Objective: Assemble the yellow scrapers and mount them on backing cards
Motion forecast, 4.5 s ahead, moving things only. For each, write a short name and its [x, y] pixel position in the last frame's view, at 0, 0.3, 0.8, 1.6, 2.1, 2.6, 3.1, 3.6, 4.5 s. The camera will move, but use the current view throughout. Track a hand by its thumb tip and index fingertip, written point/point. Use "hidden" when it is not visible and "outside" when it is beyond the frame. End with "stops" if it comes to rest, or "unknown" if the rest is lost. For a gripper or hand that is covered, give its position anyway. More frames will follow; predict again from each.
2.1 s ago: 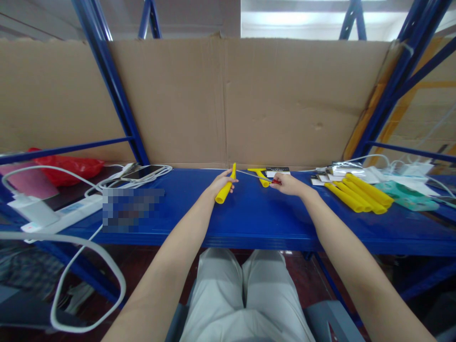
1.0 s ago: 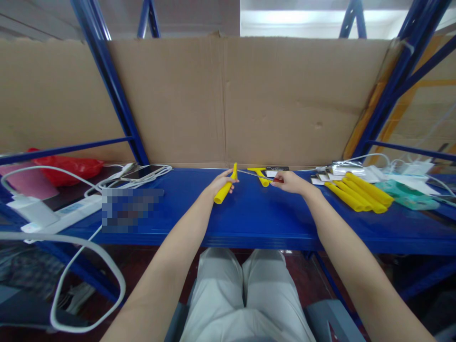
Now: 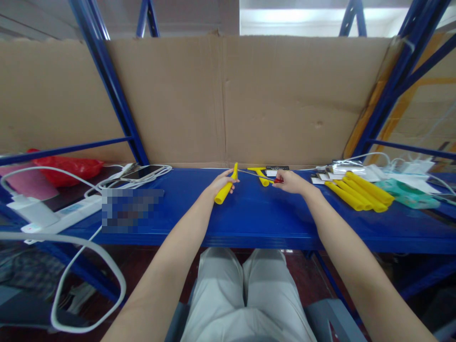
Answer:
red-handled screwdriver: [269, 178] [269, 178] [269, 179] [278, 190] stops
left hand: [236, 182]/[233, 168] [236, 181]/[233, 168] [232, 179]/[228, 166] [237, 183]/[236, 175] [234, 184]/[235, 176] [230, 179]/[233, 173] stops
right hand: [273, 185]/[277, 182] [273, 184]/[276, 182] [278, 185]/[279, 183] [288, 193]/[286, 192] [285, 190]/[283, 189] [279, 186]/[278, 185] [288, 169]/[286, 171] [277, 174]/[288, 167] [281, 162]/[290, 158]

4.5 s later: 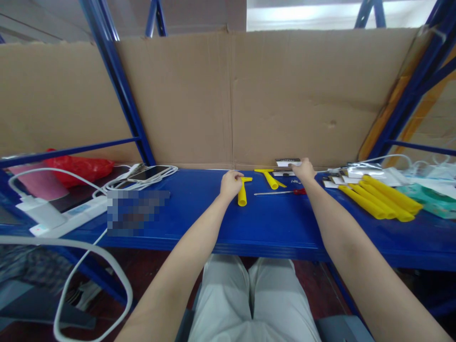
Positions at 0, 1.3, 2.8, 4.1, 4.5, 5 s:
yellow T-shaped scraper: [242, 191] [243, 190] [231, 179] [223, 170] [223, 171] [252, 182]
black and white backing card: [289, 163] [280, 161] [259, 169] [248, 167] [249, 168] [246, 172]
left hand: [236, 178]/[244, 176] [247, 186]/[239, 189] [228, 173]/[230, 169] [231, 167]/[234, 167] [232, 166]/[237, 168] [236, 164]/[241, 166]
right hand: [291, 164]/[300, 160] [291, 161]/[293, 153] [269, 169]/[270, 162] [261, 170]/[262, 165] [261, 170]/[262, 165] [259, 173]/[261, 168]

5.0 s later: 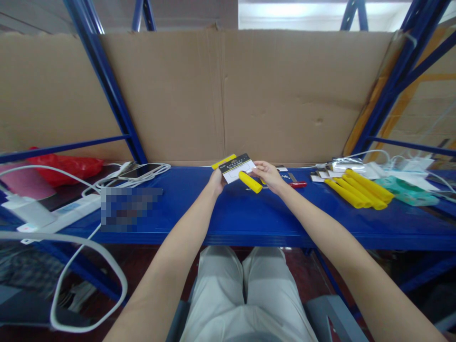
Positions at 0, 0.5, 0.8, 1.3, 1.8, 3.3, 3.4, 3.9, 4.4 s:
yellow T-shaped scraper: [244, 178] [245, 178] [247, 178] [248, 179] [256, 185] [249, 185] [250, 185] [278, 164] [328, 173]
black and white backing card: [237, 168] [240, 166] [240, 166] [241, 167] [243, 173] [236, 175] [237, 175] [271, 150] [319, 158]
left hand: [228, 161]/[233, 163] [230, 163]/[232, 165] [230, 161]/[233, 164] [223, 160]/[231, 162] [237, 169]/[235, 166] [231, 172]/[228, 168] [231, 171]/[228, 167] [230, 169]/[227, 167] [230, 173]/[227, 168]
right hand: [250, 169]/[252, 164] [250, 168]/[253, 165] [251, 168]/[254, 165] [252, 168]/[255, 165] [255, 168]/[256, 165] [246, 187]/[237, 183] [246, 186]/[238, 183] [277, 166]/[269, 160] [321, 171]/[315, 165]

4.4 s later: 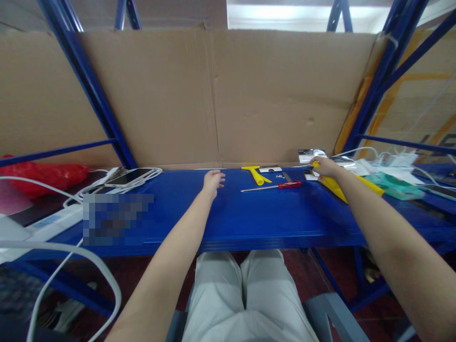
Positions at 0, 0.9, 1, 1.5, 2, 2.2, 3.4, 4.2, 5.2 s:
yellow T-shaped scraper: [321, 171] [309, 177] [310, 175] [319, 183] stops
black and white backing card: [312, 157] [306, 166] stops
yellow T-shaped scraper handle: [256, 175] [256, 175] [256, 175] [256, 175] [252, 175] [250, 177] [237, 179] [236, 187] [236, 188]
right hand: [314, 170]/[308, 164] [309, 177]/[307, 171] [305, 174]/[303, 169] [271, 179]/[266, 178] [255, 187]/[251, 181] [253, 190]/[248, 183] [263, 188]/[262, 191] [277, 183]/[275, 186] [286, 180]/[290, 177]

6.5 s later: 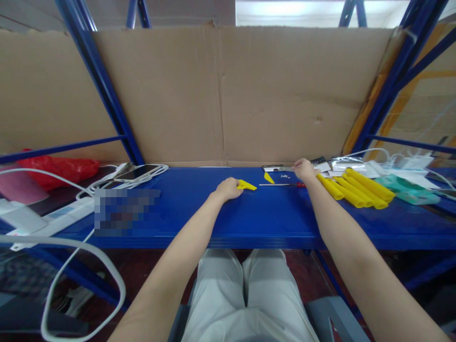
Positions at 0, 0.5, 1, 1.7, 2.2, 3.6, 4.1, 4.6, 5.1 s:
yellow T-shaped scraper handle: [240, 186] [240, 186] [240, 183] [240, 180] [242, 180] [245, 180] stops
metal scraper blade: [288, 165] [255, 176] [255, 178] [258, 179] [259, 178] [258, 174] [258, 175] stops
left hand: [242, 189]/[241, 188] [242, 189]/[241, 187] [241, 186]/[240, 183] [241, 184]/[239, 179] [242, 183]/[243, 178] [246, 183]/[248, 177] [247, 183]/[249, 177] [251, 183]/[254, 178] [251, 184]/[255, 170]
right hand: [292, 167]/[292, 166] [263, 171]/[261, 169] [264, 176]/[260, 173] [264, 181]/[262, 182] [264, 180]/[262, 182] [261, 179]/[262, 181] [259, 178]/[260, 180] [256, 172]/[260, 174] [253, 171]/[260, 171]

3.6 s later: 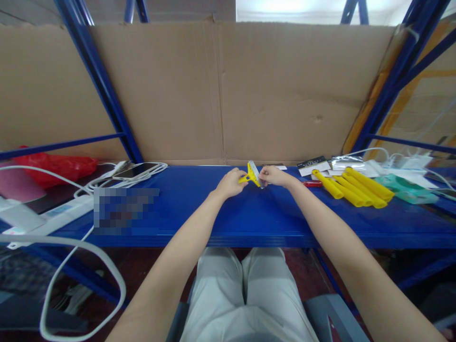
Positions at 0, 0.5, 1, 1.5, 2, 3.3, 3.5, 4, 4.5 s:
left hand: [246, 182]/[247, 176] [246, 182]/[248, 176] [251, 182]/[253, 176] [251, 183]/[254, 169] [248, 184]/[259, 179] [244, 185]/[251, 179] stops
right hand: [260, 178]/[261, 179] [258, 177]/[259, 178] [256, 171]/[259, 173] [253, 169]/[260, 170] [253, 172]/[255, 174] [271, 177]/[271, 177] [273, 171]/[271, 172] [268, 164]/[266, 164] [264, 172]/[261, 170]

